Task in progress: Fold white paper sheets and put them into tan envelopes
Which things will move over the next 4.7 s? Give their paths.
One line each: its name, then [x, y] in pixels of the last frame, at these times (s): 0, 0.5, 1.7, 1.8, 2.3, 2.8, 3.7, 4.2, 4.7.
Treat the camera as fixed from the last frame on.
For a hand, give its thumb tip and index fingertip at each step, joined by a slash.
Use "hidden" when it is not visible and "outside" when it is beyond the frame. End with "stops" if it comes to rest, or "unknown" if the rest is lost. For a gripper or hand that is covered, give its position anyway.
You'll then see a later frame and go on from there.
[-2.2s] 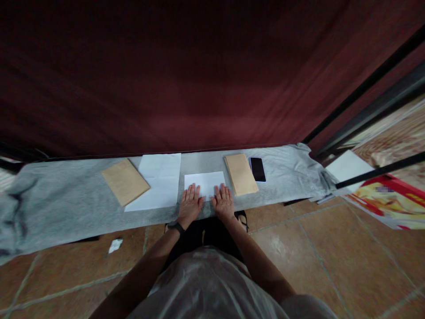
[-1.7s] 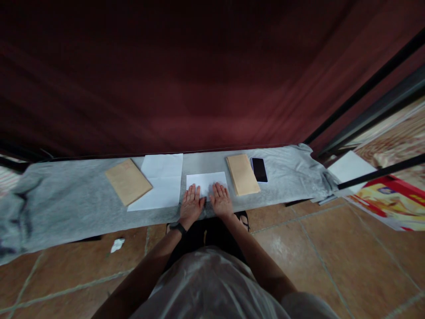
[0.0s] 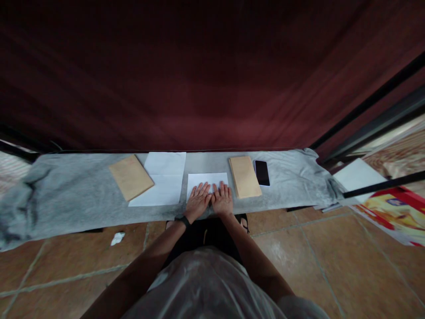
left hand: [209, 197]/[210, 187] [207, 193]/[208, 182] [209, 192]/[212, 182] [209, 196]/[212, 185] [208, 210]/[212, 199] [208, 212]/[210, 201] [208, 211]/[211, 198] stops
right hand: [212, 196]/[214, 185] [212, 195]/[214, 185] [213, 195]/[214, 185] [213, 195]/[214, 185] [213, 196]/[214, 186] [206, 196]/[205, 188] [212, 184]/[217, 175] [212, 193]/[214, 183] [214, 201]/[215, 190]

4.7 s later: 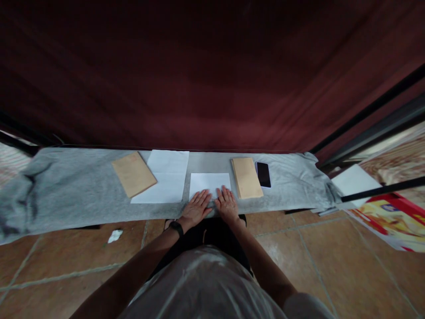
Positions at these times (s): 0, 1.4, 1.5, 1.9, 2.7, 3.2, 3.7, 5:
left hand: [211, 209]/[211, 196] [213, 193]/[212, 182] [212, 191]/[212, 181] [207, 185]/[204, 175] [214, 196]/[214, 185] [207, 194]/[205, 183] [209, 206]/[212, 194] [203, 206]/[197, 193]

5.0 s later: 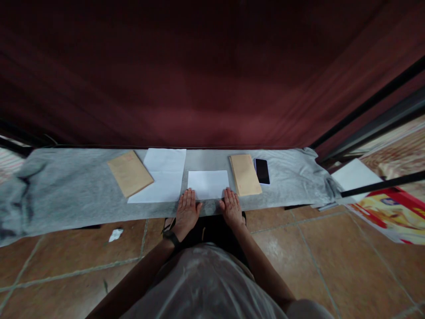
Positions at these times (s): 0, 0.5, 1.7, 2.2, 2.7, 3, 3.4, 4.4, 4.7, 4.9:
left hand: [200, 205]/[194, 192] [209, 198]/[210, 187] [201, 195]/[199, 183] [207, 191]/[210, 182] [201, 188]/[199, 177] [197, 190]/[193, 180] [201, 190]/[199, 178] [207, 183]/[208, 174] [205, 180]/[204, 171] [203, 181]/[200, 171]
right hand: [221, 202]/[225, 191] [209, 196]/[209, 186] [217, 192]/[222, 182] [209, 189]/[210, 181] [214, 185]/[219, 176] [217, 187]/[223, 178] [218, 186]/[223, 177] [211, 181]/[214, 172] [216, 179]/[220, 172] [217, 181]/[223, 173]

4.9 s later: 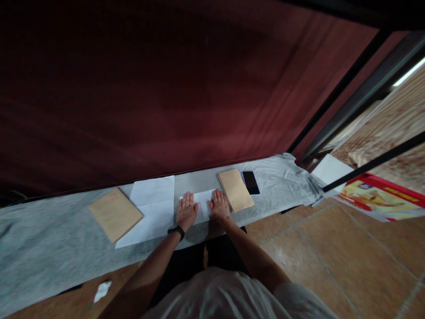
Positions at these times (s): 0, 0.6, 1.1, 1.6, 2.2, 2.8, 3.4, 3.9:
folded white paper sheet: [200, 206] [200, 207] [202, 208] [201, 207] [201, 208] [205, 198] [200, 197] [204, 218]
left hand: [196, 205]/[192, 196] [195, 207]/[187, 198] [205, 232]/[207, 220] [203, 209]/[204, 199] [201, 196]/[202, 194] [196, 191]/[192, 194] [186, 201]/[184, 200] [183, 236]/[196, 225]
right hand: [210, 202]/[215, 192] [214, 213]/[218, 202] [208, 235]/[207, 221] [209, 236]/[208, 221] [209, 236]/[208, 221] [219, 217]/[222, 206] [217, 204]/[213, 201] [220, 229]/[211, 222]

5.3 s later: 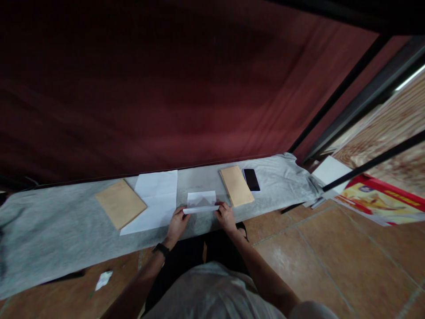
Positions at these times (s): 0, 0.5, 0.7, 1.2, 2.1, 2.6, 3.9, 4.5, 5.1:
left hand: [188, 214]/[190, 213] [181, 231]/[193, 215] [179, 233]/[194, 216] [182, 224]/[195, 211] [202, 212]/[205, 205] [193, 217]/[197, 214] [190, 205]/[189, 204] [190, 201]/[188, 201] [190, 200]/[187, 200]
right hand: [216, 211]/[213, 208] [220, 218]/[212, 213] [220, 222]/[211, 213] [218, 222]/[210, 209] [218, 220]/[210, 210] [215, 213]/[212, 211] [214, 202]/[215, 196] [212, 198]/[213, 193] [203, 215]/[200, 204]

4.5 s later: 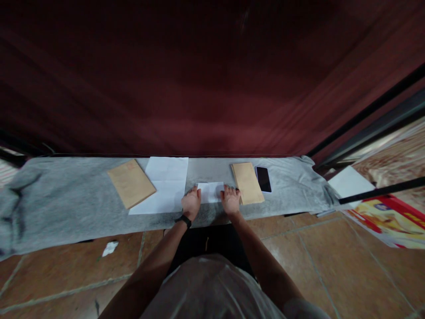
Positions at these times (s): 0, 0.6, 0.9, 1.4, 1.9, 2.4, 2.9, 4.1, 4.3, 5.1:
left hand: [199, 191]/[196, 190] [199, 190]/[195, 190] [198, 190]/[195, 189] [217, 205]/[215, 195] [216, 214]/[211, 198] [211, 220]/[205, 201] [210, 222]/[203, 202] [225, 212]/[221, 197] [219, 209]/[215, 195] [213, 208]/[212, 195]
right hand: [222, 192]/[223, 187] [211, 208]/[209, 196] [210, 210]/[208, 198] [212, 211]/[210, 199] [214, 210]/[214, 197] [220, 211]/[223, 199] [212, 215]/[210, 203] [221, 214]/[221, 201] [220, 213]/[221, 201] [212, 203]/[212, 193]

